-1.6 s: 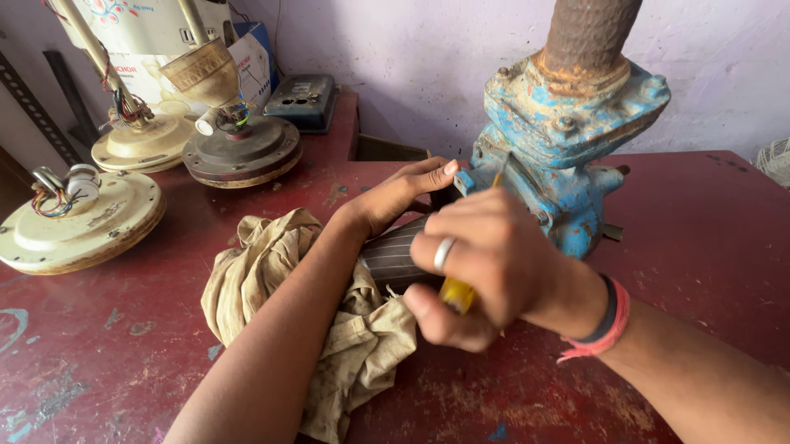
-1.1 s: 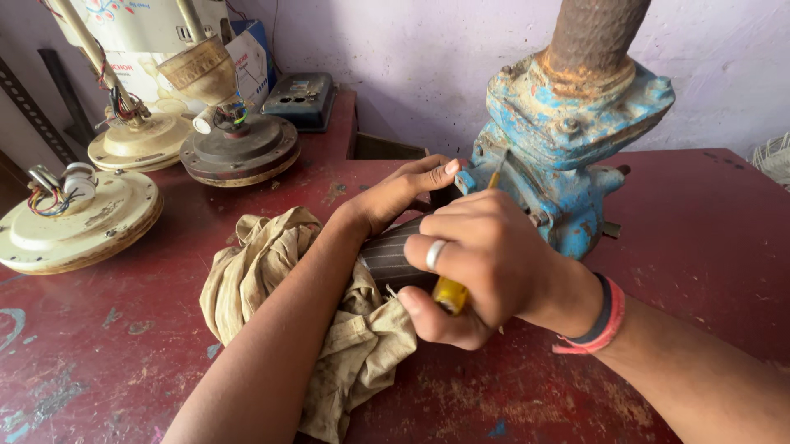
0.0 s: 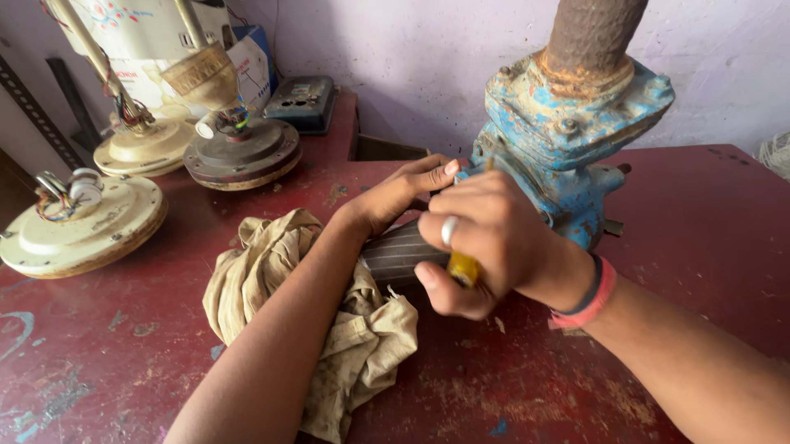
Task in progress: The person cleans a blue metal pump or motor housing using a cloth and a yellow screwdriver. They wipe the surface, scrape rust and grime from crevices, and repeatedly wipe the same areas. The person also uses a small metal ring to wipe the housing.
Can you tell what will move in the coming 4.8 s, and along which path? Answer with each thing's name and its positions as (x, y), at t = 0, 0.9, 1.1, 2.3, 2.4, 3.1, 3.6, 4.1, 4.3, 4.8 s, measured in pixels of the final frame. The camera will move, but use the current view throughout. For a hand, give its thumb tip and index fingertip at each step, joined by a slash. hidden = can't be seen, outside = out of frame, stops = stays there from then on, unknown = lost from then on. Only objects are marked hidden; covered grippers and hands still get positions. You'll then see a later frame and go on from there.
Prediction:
yellow screwdriver: (467, 250) (451, 260) (461, 257) (475, 262) (489, 240) (476, 251) (484, 243) (506, 228) (583, 159) (554, 209)
blue pump housing with rotor and rusty pipe: (552, 166) (553, 167) (554, 167) (549, 169) (550, 168) (546, 171) (548, 171) (549, 152) (531, 167) (539, 169)
right hand: (427, 277)/(454, 251) (402, 284)/(433, 262) (425, 280)/(453, 260) (433, 267)/(470, 258) (443, 254)/(480, 249) (428, 240)/(468, 255) (437, 235)/(472, 252) (463, 212)/(497, 235) (511, 152)/(516, 174) (562, 229)/(566, 242)

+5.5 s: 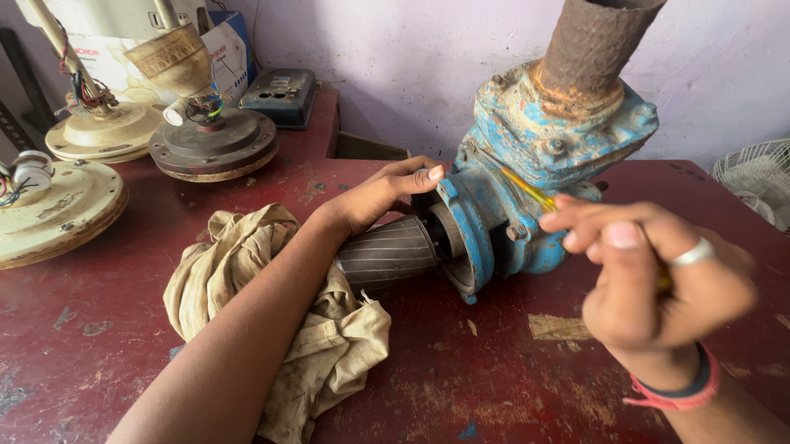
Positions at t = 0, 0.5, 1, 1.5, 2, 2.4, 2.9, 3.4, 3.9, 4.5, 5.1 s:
yellow screwdriver: (562, 212) (550, 219) (555, 215) (554, 210) (539, 230) (521, 222) (530, 224) (535, 233) (537, 228) (523, 228) (542, 243)
blue pump housing with rotor and rusty pipe: (525, 181) (525, 183) (522, 187) (529, 184) (527, 187) (526, 185) (529, 188) (527, 191) (527, 184) (537, 190) (536, 197)
left hand: (441, 170)/(449, 184) (441, 172)/(450, 185) (441, 173)/(450, 189) (444, 173)/(454, 185) (443, 173)/(452, 185) (444, 172)/(453, 184) (444, 174)/(455, 184) (446, 173)/(455, 182) (448, 171)/(457, 180) (449, 173)/(459, 181) (453, 185)/(453, 198)
right hand: (625, 208)/(582, 232) (605, 225)/(571, 242) (634, 251)/(598, 286) (617, 237)/(585, 273) (585, 251)/(559, 275) (552, 249)/(538, 268) (576, 246)/(554, 272) (576, 233)/(539, 252) (575, 235)/(547, 256) (556, 249)/(536, 269) (599, 323)/(573, 313)

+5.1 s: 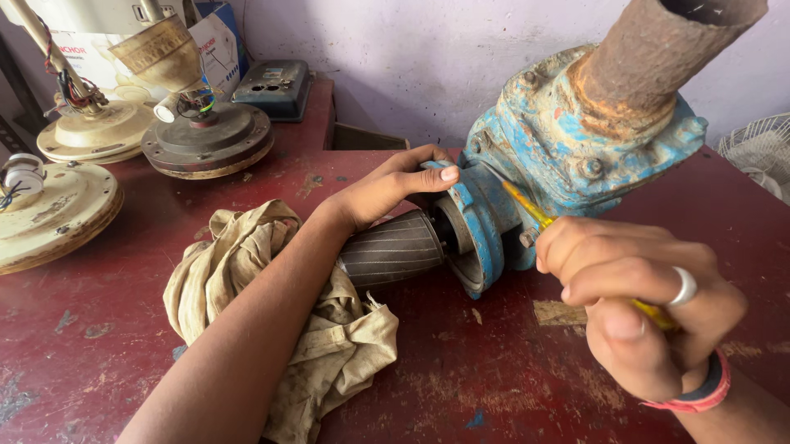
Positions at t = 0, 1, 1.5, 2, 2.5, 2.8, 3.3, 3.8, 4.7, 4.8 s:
yellow screwdriver: (549, 227) (556, 214) (572, 218) (539, 218) (378, 26) (410, 35) (418, 30) (425, 19) (443, 15) (445, 16)
blue pump housing with rotor and rusty pipe: (541, 180) (547, 168) (557, 169) (557, 169) (557, 169) (548, 170) (565, 182) (570, 182) (561, 176) (560, 175)
left hand: (454, 170)/(454, 184) (457, 169)/(455, 181) (459, 185)/(459, 123) (507, 185)/(517, 155) (415, 32)/(435, 61) (459, 59)/(461, 67) (464, 73)/(453, 64) (475, 79)/(462, 61) (478, 77)/(477, 70) (480, 80)/(479, 72)
right hand: (612, 309)/(583, 299) (575, 299)/(569, 305) (613, 238)/(612, 227) (527, 269)/(564, 232) (716, 176)/(721, 167) (745, 140)/(722, 151) (579, 191)/(573, 200) (576, 194)/(566, 198) (581, 192)/(564, 185) (582, 192)/(564, 184)

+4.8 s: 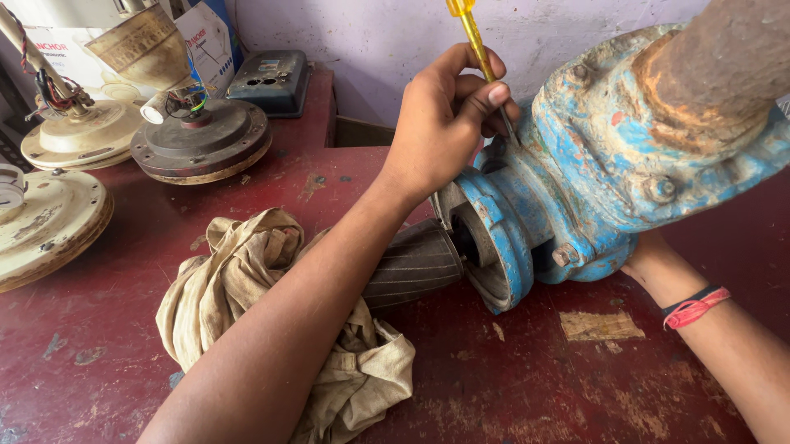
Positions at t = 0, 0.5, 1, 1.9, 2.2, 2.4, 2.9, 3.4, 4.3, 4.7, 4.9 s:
yellow screwdriver: (462, 9) (472, 3) (460, 3) outside (423, 4) (436, 10) (461, 7) (456, 4) (463, 11) (461, 11) (450, 19)
blue pump housing with rotor and rusty pipe: (579, 178) (580, 176) (580, 177) (574, 176) (578, 179) (574, 178) (574, 178) (574, 177) (588, 178) (619, 177) (615, 186)
left hand: (502, 81)/(500, 72) (511, 86)/(511, 76) (509, 80)/(506, 68) (492, 74)/(489, 64) (483, 74)/(480, 67) (497, 83)/(492, 75) (506, 84)/(501, 77) (504, 89)/(500, 84) (513, 89)/(507, 84) (515, 91)/(504, 92) (513, 96)/(503, 91)
right hand: (602, 195)/(581, 186) (603, 192)/(580, 183) (596, 193)/(576, 186) (590, 197)/(574, 188) (589, 198)/(573, 190) (586, 198)/(573, 190) (584, 199)/(572, 192) (580, 201)/(570, 194) (650, 96)/(653, 73) outside (711, 30)/outside

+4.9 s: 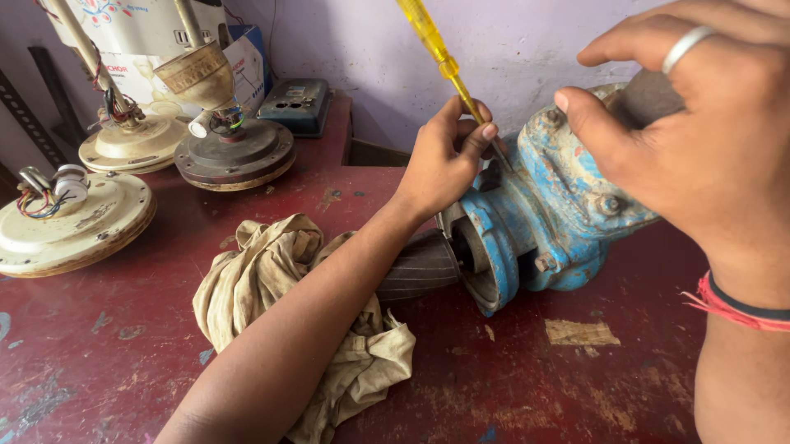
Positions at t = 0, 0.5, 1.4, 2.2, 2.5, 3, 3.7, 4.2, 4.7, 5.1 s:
right hand: (617, 89)/(622, 62) (644, 112)/(640, 20) (646, 46)/(609, 59) (635, 64)/(616, 74) (648, 58)/(623, 71) (627, 65)/(609, 75) (628, 66)/(615, 73) (626, 65)/(608, 76) (634, 67)/(616, 74) (625, 70)/(607, 78)

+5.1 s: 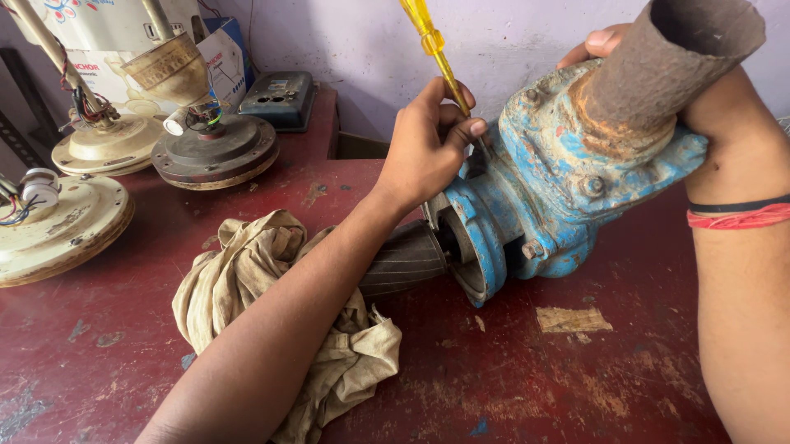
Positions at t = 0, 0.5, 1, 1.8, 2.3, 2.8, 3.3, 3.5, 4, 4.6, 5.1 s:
yellow screwdriver: (432, 43) (434, 44) (435, 43) (399, 4) (653, 287) (584, 223) (518, 204) (523, 212) (539, 132) (623, 82) (586, 78)
blue pump housing with rotor and rusty pipe: (541, 178) (542, 177) (546, 175) (548, 178) (548, 178) (518, 166) (472, 151) (476, 151) (477, 157) (481, 155) (500, 161)
left hand: (481, 118)/(463, 103) (485, 121)/(469, 103) (483, 117)/(465, 101) (465, 74)/(454, 59) (522, 294)/(525, 283) (464, 144)/(457, 150) (416, 151)/(427, 168) (420, 155)/(430, 169) (415, 160)/(423, 166) (415, 145)/(420, 157) (393, 110)/(412, 128)
right hand: (604, 50)/(586, 59) (605, 47)/(588, 62) (604, 49)/(589, 62) (712, 209)/(704, 217) (577, 270)/(598, 215) (536, 182)/(533, 176) (488, 165)/(488, 160) (495, 170)/(492, 161) (491, 141)/(491, 131) (532, 26)/(541, 17) (532, 80)/(572, 80)

